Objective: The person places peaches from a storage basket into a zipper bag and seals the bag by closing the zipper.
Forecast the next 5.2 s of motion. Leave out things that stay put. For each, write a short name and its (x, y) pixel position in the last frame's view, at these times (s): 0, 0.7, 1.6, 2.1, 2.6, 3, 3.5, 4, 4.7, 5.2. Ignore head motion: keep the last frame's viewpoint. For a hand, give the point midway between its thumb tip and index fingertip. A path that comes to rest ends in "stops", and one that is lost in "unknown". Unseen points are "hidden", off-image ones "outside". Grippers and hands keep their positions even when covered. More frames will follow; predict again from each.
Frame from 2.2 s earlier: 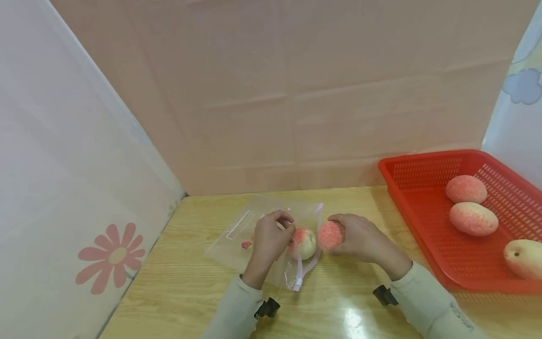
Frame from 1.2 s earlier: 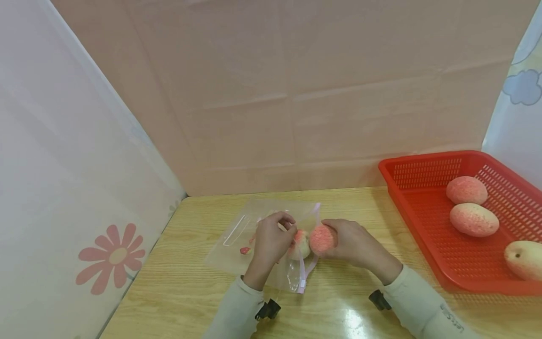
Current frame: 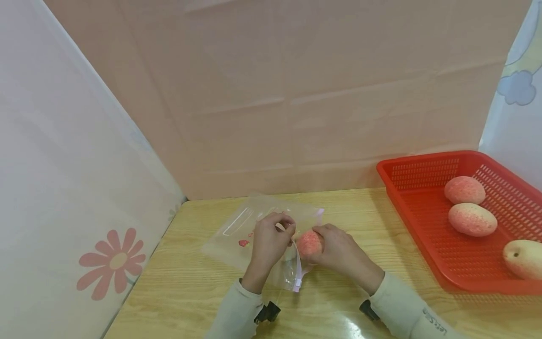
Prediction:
pink peach: (310, 245) (307, 249) (301, 249) (296, 247) (292, 248) (288, 247) stops
right hand: (314, 248) (315, 251) (311, 253) (305, 252) (300, 253) (299, 248) (296, 247) (298, 245) (308, 243) (327, 245)

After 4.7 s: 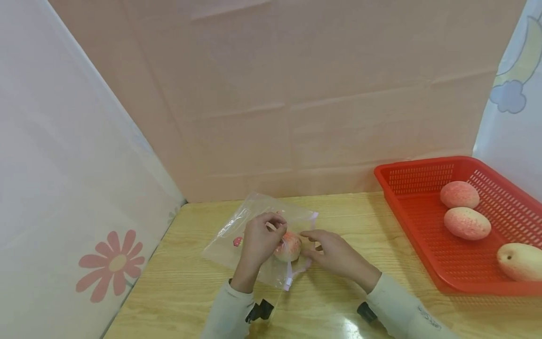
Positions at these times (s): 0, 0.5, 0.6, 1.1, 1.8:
right hand: (307, 245) (327, 247) (330, 245) (352, 219) (400, 190)

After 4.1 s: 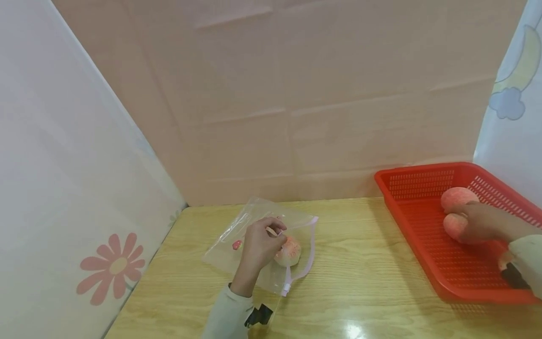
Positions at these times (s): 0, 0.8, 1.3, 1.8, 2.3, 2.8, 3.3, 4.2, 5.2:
pink peach: hidden hidden (440, 216) (433, 210) (429, 208) (424, 204) (417, 203) (395, 203) (373, 213)

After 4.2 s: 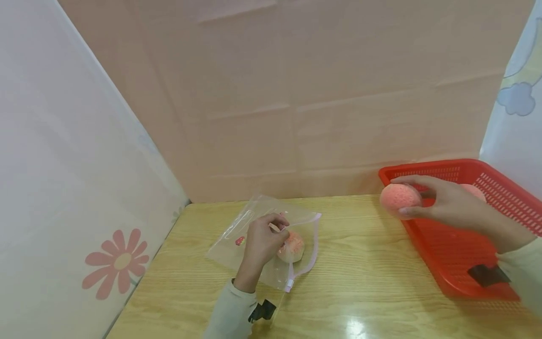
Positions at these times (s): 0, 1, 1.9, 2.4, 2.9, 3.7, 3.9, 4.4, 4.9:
pink peach: (401, 201) (378, 211) (367, 217) (363, 222) (359, 225) (350, 232) (349, 231) (347, 234) (342, 237)
right hand: (403, 199) (381, 211) (368, 217) (364, 222) (362, 225) (351, 231) (350, 232) (347, 234) (342, 236)

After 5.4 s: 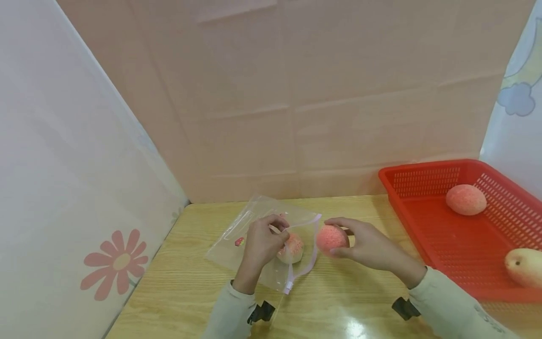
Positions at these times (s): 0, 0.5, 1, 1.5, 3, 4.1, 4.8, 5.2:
pink peach: (290, 249) (290, 249) (290, 249) (290, 249) (282, 249) (275, 252) hidden hidden
pink peach: (332, 240) (326, 244) (320, 245) (316, 246) (307, 254) (300, 256) (298, 259) (297, 259)
right hand: (333, 241) (326, 246) (321, 246) (318, 246) (313, 255) (307, 255) (305, 258) (301, 258)

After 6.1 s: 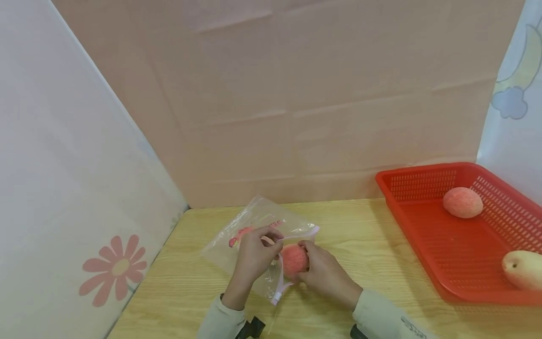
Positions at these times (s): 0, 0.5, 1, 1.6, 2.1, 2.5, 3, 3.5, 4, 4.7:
pink peach: (293, 261) (289, 259) (283, 258) (278, 259) (280, 260) (286, 261) stops
left hand: (285, 245) (283, 243) (283, 241) (283, 241) (289, 237) (291, 234) (292, 242) stops
right hand: (298, 265) (294, 263) (287, 263) (284, 263) (288, 262) (292, 262) (289, 268) (294, 267) (315, 267) (333, 259)

